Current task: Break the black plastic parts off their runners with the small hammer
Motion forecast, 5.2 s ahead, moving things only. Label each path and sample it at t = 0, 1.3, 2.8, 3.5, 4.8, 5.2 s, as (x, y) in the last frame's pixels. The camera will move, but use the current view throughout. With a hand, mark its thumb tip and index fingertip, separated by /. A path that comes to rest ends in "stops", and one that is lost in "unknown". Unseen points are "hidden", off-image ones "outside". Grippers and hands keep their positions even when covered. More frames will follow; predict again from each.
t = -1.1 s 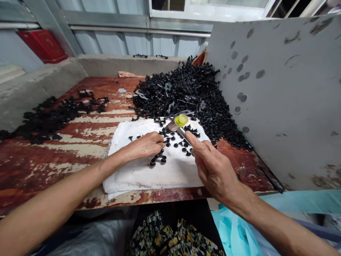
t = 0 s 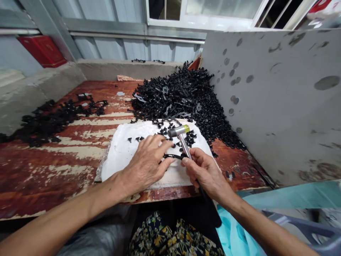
small hammer with yellow tip: (189, 158) (204, 160) (196, 144) (197, 144) (196, 155) (199, 156)
left hand: (170, 155)/(169, 148) (172, 148)/(164, 154) (172, 148)/(164, 154) (170, 151)/(164, 157) (135, 108)/(133, 103) (131, 96)/(126, 94)
right hand: (182, 156)/(183, 157) (198, 155)/(198, 158) (203, 158)/(189, 137) (199, 157)/(189, 141) (191, 153)/(187, 151) (192, 156)/(192, 155)

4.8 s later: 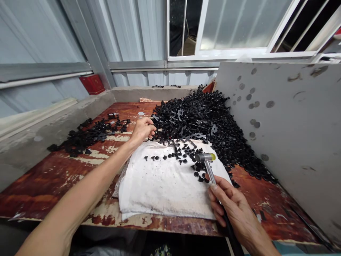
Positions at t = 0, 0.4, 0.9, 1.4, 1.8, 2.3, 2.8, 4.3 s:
small hammer with yellow tip: (214, 183) (216, 186) (225, 191) (225, 198) (227, 191) (241, 207) (240, 206) (243, 201)
branched black plastic runner: hidden hidden (197, 173) (204, 201) (183, 180) (188, 179) (191, 181) (191, 186)
left hand: (154, 129)/(152, 124) (151, 118)/(148, 117) (183, 174)/(181, 173) (197, 200)/(197, 206) (181, 179)/(179, 184) (188, 174)/(184, 181) (192, 178)/(186, 184) (190, 180)/(187, 186)
right hand: (208, 182)/(203, 177) (209, 185)/(209, 183) (214, 182)/(215, 186) (209, 194)/(211, 197) (223, 191)/(218, 190) (236, 209)/(229, 203) (234, 205)/(228, 200) (246, 212)/(231, 182)

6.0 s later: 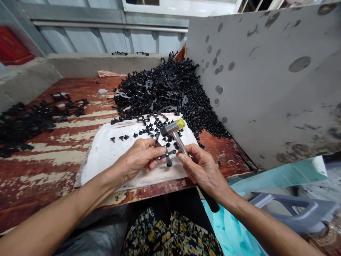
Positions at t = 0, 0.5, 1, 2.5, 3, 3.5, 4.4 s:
small hammer with yellow tip: (186, 155) (195, 155) (195, 155) (197, 148) (189, 146) (192, 150) (201, 164)
branched black plastic runner: (165, 153) (160, 145) (160, 145) (159, 144) (159, 147) (158, 146) (166, 164)
left hand: (171, 150)/(163, 153) (161, 141)/(156, 143) (162, 140)/(157, 143) (163, 140)/(159, 142) (163, 141)/(158, 144) (160, 139)/(156, 142) (174, 153)/(167, 161)
right hand: (179, 153)/(179, 157) (189, 152)/(188, 156) (190, 152)/(189, 156) (199, 154)/(189, 134) (197, 155)/(182, 139) (199, 159)/(183, 141) (201, 165)/(192, 151)

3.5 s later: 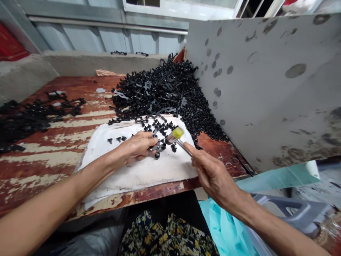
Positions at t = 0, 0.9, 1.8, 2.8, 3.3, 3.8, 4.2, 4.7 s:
small hammer with yellow tip: (191, 152) (199, 166) (201, 165) (200, 165) (196, 157) (208, 157) (194, 155) (194, 165)
branched black plastic runner: (156, 147) (164, 166) (166, 166) (165, 165) (166, 164) (167, 165) (166, 165) (174, 178)
left hand: (158, 141)/(155, 144) (172, 155)/(165, 164) (172, 155)/(166, 163) (171, 154)/(163, 163) (169, 154)/(162, 160) (171, 154)/(163, 163) (171, 153)/(163, 162) (182, 166)/(172, 173)
right hand: (197, 161)/(182, 144) (199, 167)/(190, 153) (200, 165)/(192, 151) (201, 165)/(192, 151) (204, 165)/(190, 147) (209, 163)/(196, 141) (204, 166)/(188, 148) (186, 164)/(190, 170)

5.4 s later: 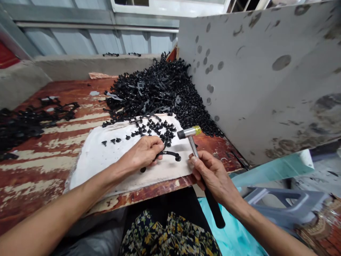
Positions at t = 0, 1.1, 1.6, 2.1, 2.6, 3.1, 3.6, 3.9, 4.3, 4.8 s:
small hammer with yellow tip: (197, 159) (200, 159) (199, 159) (199, 159) (198, 159) (199, 160) (198, 160) (196, 158) (200, 143) (191, 144)
right hand: (190, 156)/(193, 165) (192, 155)/(195, 164) (192, 156)/(195, 163) (192, 155)/(195, 162) (192, 155)/(195, 162) (192, 156)/(193, 163) (192, 156)/(192, 161) (194, 156)/(185, 152) (202, 152)/(189, 130) (198, 153)/(183, 136)

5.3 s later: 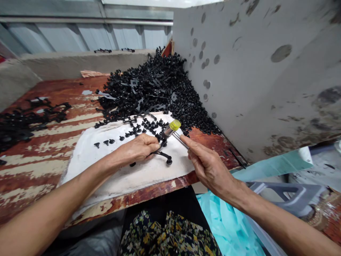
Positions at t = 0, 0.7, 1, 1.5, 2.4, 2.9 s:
small hammer with yellow tip: (188, 146) (188, 140) (184, 140) (193, 137) (192, 147) (192, 149)
right hand: (193, 154)/(178, 136) (194, 149)/(178, 132) (194, 150)/(177, 134) (195, 145)/(180, 124) (195, 150)/(183, 134) (195, 152)/(183, 136)

